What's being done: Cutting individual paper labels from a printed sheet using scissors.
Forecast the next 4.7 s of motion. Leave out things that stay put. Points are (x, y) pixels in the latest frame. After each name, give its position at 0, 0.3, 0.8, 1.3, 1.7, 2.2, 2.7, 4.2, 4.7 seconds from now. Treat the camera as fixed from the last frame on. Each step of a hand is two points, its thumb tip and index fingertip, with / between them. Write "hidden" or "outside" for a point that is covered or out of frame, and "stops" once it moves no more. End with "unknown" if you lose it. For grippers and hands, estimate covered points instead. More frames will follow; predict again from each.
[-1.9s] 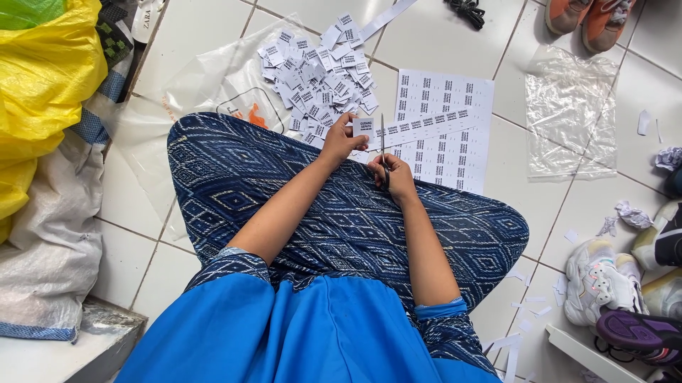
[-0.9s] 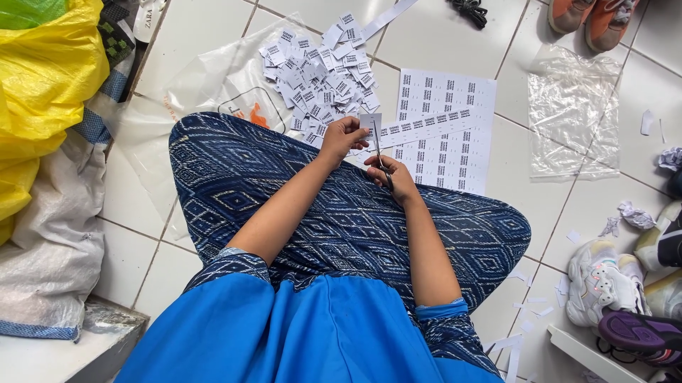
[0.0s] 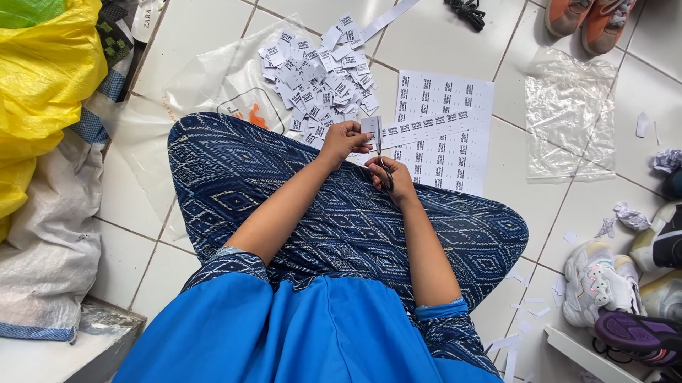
black-handled scissors: (380, 160) (381, 160) (381, 159) (386, 159) (400, 150) (409, 152) (418, 151) (397, 86) (410, 133)
long strip of printed labels: (419, 130) (419, 130) (419, 130) (419, 130) (419, 130) (419, 130) (419, 130) (403, 133) (407, 129)
left hand: (371, 135)/(367, 134) (371, 135)/(367, 134) (372, 139)/(366, 137) (371, 138)/(366, 136) (342, 128)/(321, 103) (372, 161)/(375, 156) (391, 176)/(385, 171) (368, 136)/(366, 137) (364, 137)/(366, 118)
right hand: (368, 164)/(368, 163) (367, 165)/(370, 165) (369, 163)/(371, 167) (370, 161)/(374, 164) (381, 153)/(384, 151) (389, 150)/(395, 149) (396, 147)/(403, 148) (428, 93)/(413, 80) (396, 156)/(412, 136)

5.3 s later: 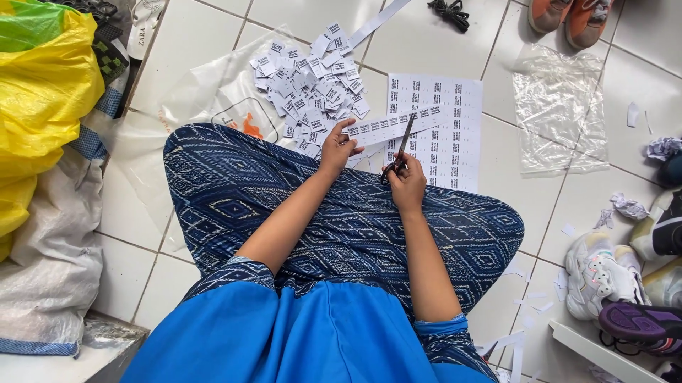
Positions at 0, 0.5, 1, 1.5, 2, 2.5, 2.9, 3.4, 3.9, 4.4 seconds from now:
black-handled scissors: (402, 151) (405, 151) (407, 150) (438, 159) (427, 157) (417, 157) (422, 153) (436, 154) (408, 152) (400, 156)
long strip of printed labels: (393, 126) (397, 125) (391, 118) (408, 131) (401, 136) (400, 137) (397, 133) (375, 124) (363, 122) (349, 114)
left hand: (354, 141)/(353, 121) (350, 139)/(351, 123) (346, 131)/(347, 120) (354, 132)/(354, 121) (356, 132)/(356, 124) (356, 130)/(357, 124) (353, 127)/(353, 122) (349, 122)/(341, 114) (364, 129)/(360, 119) (354, 121)/(349, 115)
right hand: (384, 167)/(396, 154) (386, 165)/(400, 157) (379, 164)/(403, 159) (415, 154)/(429, 157) (407, 156)/(419, 147) (398, 159)/(411, 147) (406, 157)/(412, 145) (424, 153)/(432, 141) (392, 159)/(395, 147) (383, 161)/(391, 148)

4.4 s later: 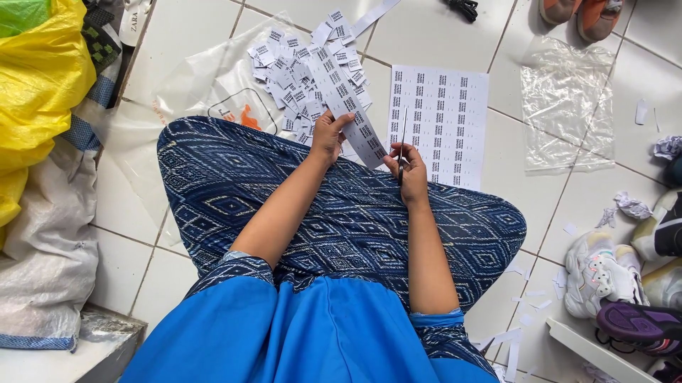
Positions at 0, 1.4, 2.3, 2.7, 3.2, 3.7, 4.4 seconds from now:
black-handled scissors: (402, 151) (384, 160) (384, 160) stops
long strip of printed labels: (350, 107) (358, 114) (361, 114) (366, 122) (369, 127) (368, 127) (373, 138)
left hand: (355, 114)/(350, 107) (370, 125)/(361, 114) (372, 126)/(367, 123) (377, 132)/(371, 129) (380, 138)/(377, 134) (377, 131)/(373, 133) (379, 140)/(378, 139)
right hand: (384, 156)/(393, 143) (372, 168)/(371, 160) (370, 167)/(373, 164) (373, 164)/(375, 165) (375, 162)/(377, 164) (372, 164)/(374, 166) (376, 161)/(378, 167)

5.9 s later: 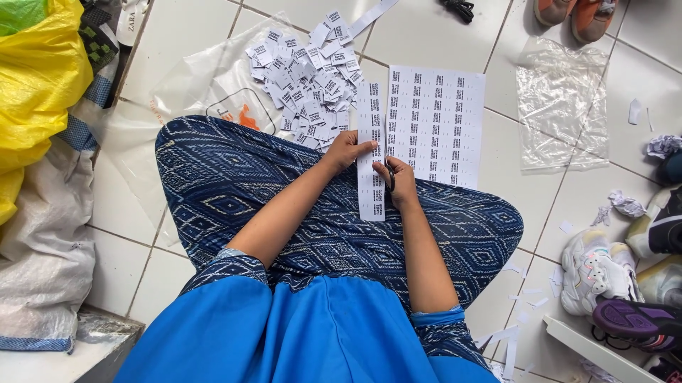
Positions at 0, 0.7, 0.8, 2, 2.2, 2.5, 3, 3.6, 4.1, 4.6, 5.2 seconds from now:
black-handled scissors: (387, 163) (391, 157) (390, 156) (451, 146) (459, 147) (444, 149) (429, 143) (424, 147) (419, 150) (416, 139) (416, 142)
long strip of printed labels: (371, 151) (376, 153) (375, 153) (374, 120) (371, 116) (372, 124) (379, 141) (405, 156) stops
small bunch of cut labels: hidden hidden hidden hidden hidden hidden hidden (313, 116) (310, 115) (373, 132) (366, 124)
left hand: (377, 144)/(377, 144) (381, 154)/(381, 153) (381, 152)/(381, 151) (328, 105)/(325, 106) (328, 109)/(321, 105) (337, 123)/(317, 95) (349, 137)/(340, 110) (320, 125)/(298, 106) (313, 114)/(307, 112) (358, 135)/(356, 121) (356, 134)/(357, 126)
right hand: (370, 161)/(374, 168) (373, 157)/(377, 163) (372, 155)/(377, 162) (427, 148)/(441, 139) (436, 143)/(450, 142) (419, 143)/(435, 145) (409, 151)/(423, 142) (405, 158)/(420, 146) (399, 158)/(413, 149) (396, 143)/(407, 139) (390, 150)/(405, 145)

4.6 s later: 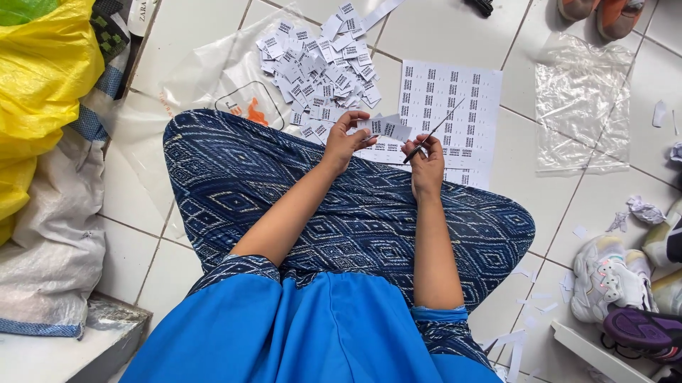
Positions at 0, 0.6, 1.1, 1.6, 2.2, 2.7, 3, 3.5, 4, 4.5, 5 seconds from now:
black-handled scissors: (428, 136) (428, 139) (428, 142) (417, 140) (409, 142) (409, 142) (410, 145) stops
small bunch of cut labels: (384, 128) (377, 119) (388, 133) (356, 108) hidden hidden hidden hidden hidden hidden hidden
left hand: (368, 131)/(367, 116) (367, 129)/(367, 121) (384, 146)/(381, 131) (360, 117)/(357, 110) (345, 135)/(311, 106) (334, 130)/(317, 109) (333, 127)/(320, 114) (321, 113)/(303, 103) (342, 139)/(332, 127) (328, 113)/(321, 106) (313, 105)/(299, 100)
right hand: (407, 140)/(419, 136) (400, 147)/(416, 142) (398, 147)/(415, 143) (391, 148)/(406, 143) (382, 152)/(402, 146) (382, 153)/(402, 146) (382, 154)/(400, 150) stops

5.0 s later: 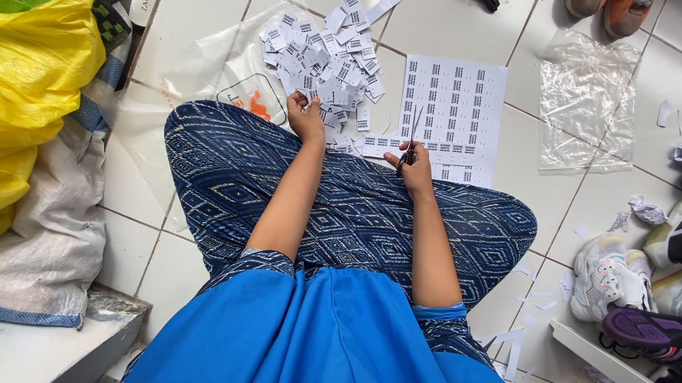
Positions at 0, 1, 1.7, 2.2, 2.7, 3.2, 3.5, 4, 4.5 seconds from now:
long strip of printed labels: (420, 149) (420, 149) (420, 149) (420, 149) (420, 149) (420, 149) (420, 149) (423, 150) (408, 121)
left hand: (315, 99)/(301, 94) (331, 120)/(319, 93) (348, 142)/(345, 128) (326, 103)/(313, 91) (360, 133)/(360, 103) (355, 119)/(358, 113) (344, 108)/(338, 77) (368, 153)/(377, 132) (362, 118)/(361, 103)

